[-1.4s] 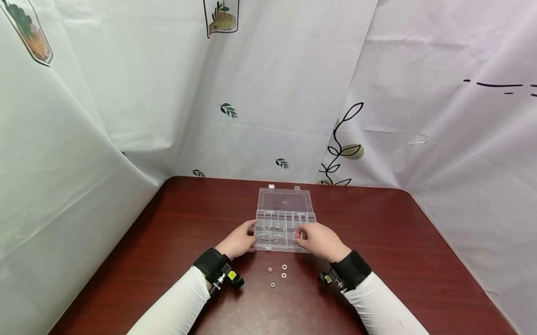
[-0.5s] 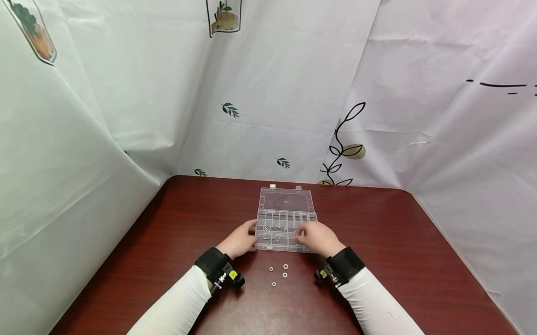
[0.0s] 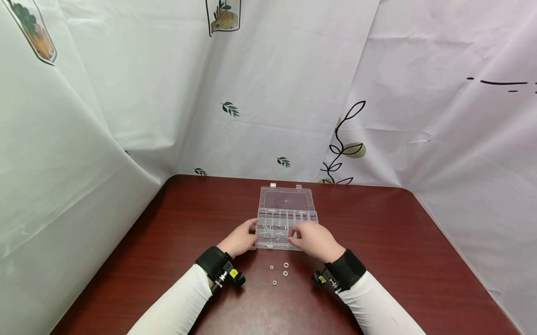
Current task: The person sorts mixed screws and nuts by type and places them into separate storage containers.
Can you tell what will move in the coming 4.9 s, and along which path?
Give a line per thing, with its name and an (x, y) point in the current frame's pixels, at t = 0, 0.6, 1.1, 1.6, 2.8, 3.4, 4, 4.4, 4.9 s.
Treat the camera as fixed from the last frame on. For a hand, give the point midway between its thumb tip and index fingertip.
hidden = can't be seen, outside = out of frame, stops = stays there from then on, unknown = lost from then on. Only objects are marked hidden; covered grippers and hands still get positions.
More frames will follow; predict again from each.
small silver nut: (274, 282) hidden hidden (273, 281) (300, 236) hidden hidden hidden hidden
right hand: (291, 244) (276, 286) (277, 288) (277, 283) (302, 242) (299, 240) (272, 264) (273, 271) (275, 272)

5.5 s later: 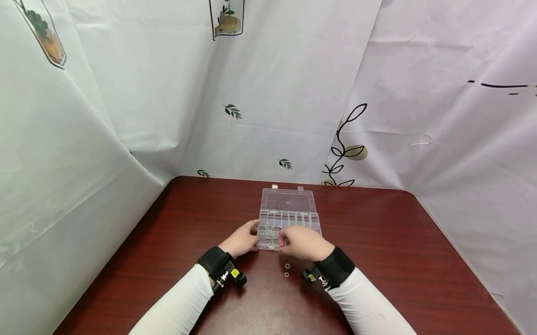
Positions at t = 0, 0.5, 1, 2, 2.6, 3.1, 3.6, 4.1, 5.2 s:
small silver nut: (280, 248) (299, 232) (302, 235) hidden hidden hidden hidden hidden hidden
right hand: (285, 252) (303, 237) (307, 238) (291, 264) (292, 277) stops

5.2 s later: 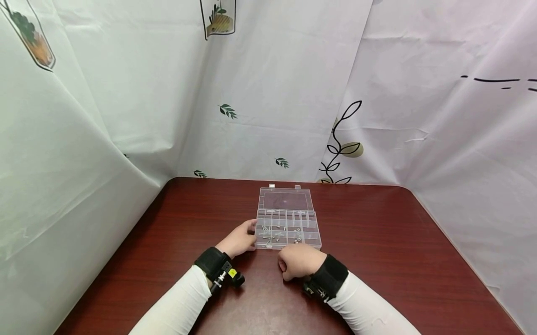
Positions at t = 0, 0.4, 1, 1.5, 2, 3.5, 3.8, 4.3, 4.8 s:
flat silver washer: (284, 274) (284, 274) (284, 274) (284, 274) (284, 275) (303, 225) (310, 225) stops
right hand: (290, 278) (291, 279) (289, 279) (287, 280) (290, 279) (305, 228) (312, 229) (313, 230) (305, 230)

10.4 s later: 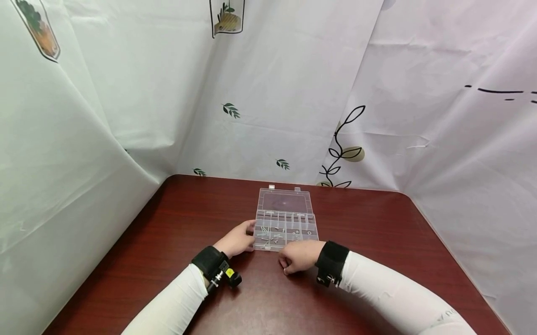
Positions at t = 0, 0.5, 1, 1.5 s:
flat silver washer: (284, 271) (284, 271) (296, 230) (308, 229)
right hand: (289, 275) (290, 273) (299, 235) (310, 234)

